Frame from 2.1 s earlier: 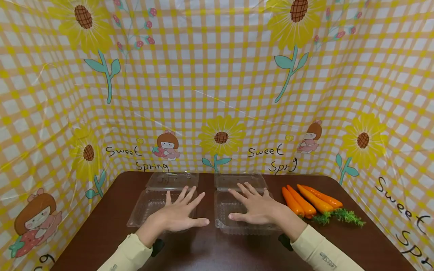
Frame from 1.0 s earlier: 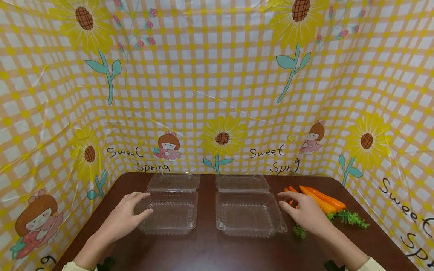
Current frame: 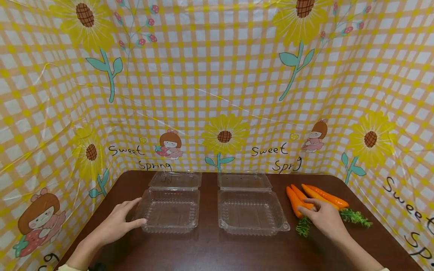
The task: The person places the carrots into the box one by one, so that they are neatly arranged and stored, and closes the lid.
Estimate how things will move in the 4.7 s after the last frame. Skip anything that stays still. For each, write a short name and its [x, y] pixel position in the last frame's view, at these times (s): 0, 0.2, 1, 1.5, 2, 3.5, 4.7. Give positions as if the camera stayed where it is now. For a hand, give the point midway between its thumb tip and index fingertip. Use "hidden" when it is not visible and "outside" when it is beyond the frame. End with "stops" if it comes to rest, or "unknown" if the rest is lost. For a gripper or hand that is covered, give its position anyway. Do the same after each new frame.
orange carrot with green top: [295, 202] [295, 202] [295, 202] [296, 203] [294, 204] [293, 194] [253, 177]
right hand: [308, 201] [310, 202] [313, 204] [311, 206] [309, 215] [311, 201] [273, 179]

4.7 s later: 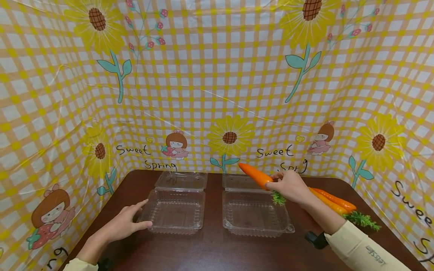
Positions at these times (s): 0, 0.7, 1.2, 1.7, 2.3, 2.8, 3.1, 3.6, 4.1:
orange carrot with green top: [258, 176] [224, 176] [199, 180] [182, 188] [174, 197] [175, 202] stops
right hand: [278, 181] [246, 179] [222, 181] [205, 186] [195, 193] [201, 200] [203, 200] [203, 198] [210, 187]

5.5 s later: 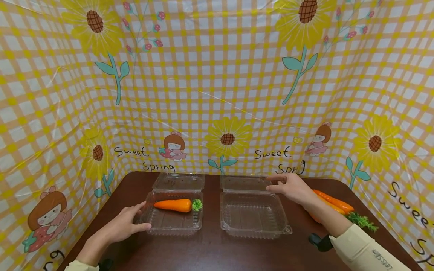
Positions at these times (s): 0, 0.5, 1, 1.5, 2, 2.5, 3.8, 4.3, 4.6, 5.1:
orange carrot with green top: [314, 215] [314, 215] [314, 215] [314, 215] [308, 206] [309, 206] [305, 191] [295, 180] [281, 176] [255, 174]
right hand: [276, 182] [300, 187] [313, 192] [321, 198] [324, 203] [325, 215] [321, 196] [312, 186] [299, 182] [275, 177]

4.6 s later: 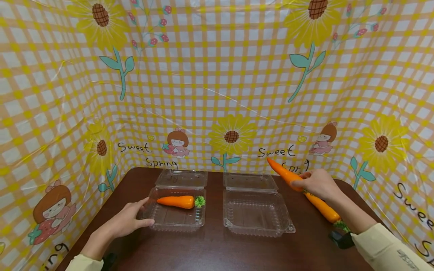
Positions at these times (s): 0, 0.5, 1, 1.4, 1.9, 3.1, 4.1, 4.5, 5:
orange carrot with green top: [287, 175] [261, 173] [236, 174] [214, 180] [190, 187] [173, 213] stops
left hand: [165, 207] [165, 206] [165, 207] [164, 208] [164, 206] [166, 205] [167, 203] [168, 186] [170, 179]
right hand: [303, 181] [280, 176] [255, 178] [236, 183] [212, 188] [195, 212] [195, 195] [204, 183] [213, 179]

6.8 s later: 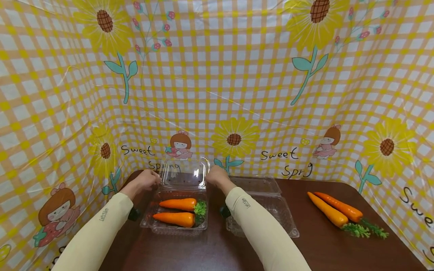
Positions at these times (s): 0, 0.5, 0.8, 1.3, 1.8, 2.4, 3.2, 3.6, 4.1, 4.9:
left hand: [173, 180] [171, 168] [169, 165] [165, 166] [162, 177] [159, 192] [157, 208] [159, 211] [159, 220] [160, 220]
right hand: [221, 179] [222, 176] [222, 176] [222, 175] [217, 183] [217, 196] [218, 212] [221, 224] [217, 225] [211, 226]

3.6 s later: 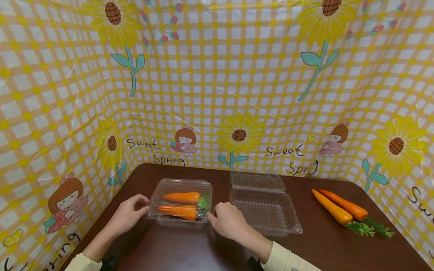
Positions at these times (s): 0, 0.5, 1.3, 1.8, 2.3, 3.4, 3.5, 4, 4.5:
left hand: [163, 204] [164, 213] [164, 213] [164, 214] [163, 212] [163, 196] [169, 195] [212, 201] [247, 211]
right hand: [224, 219] [220, 219] [215, 220] [217, 219] [217, 219] [222, 219] [226, 216] [253, 205] [278, 199]

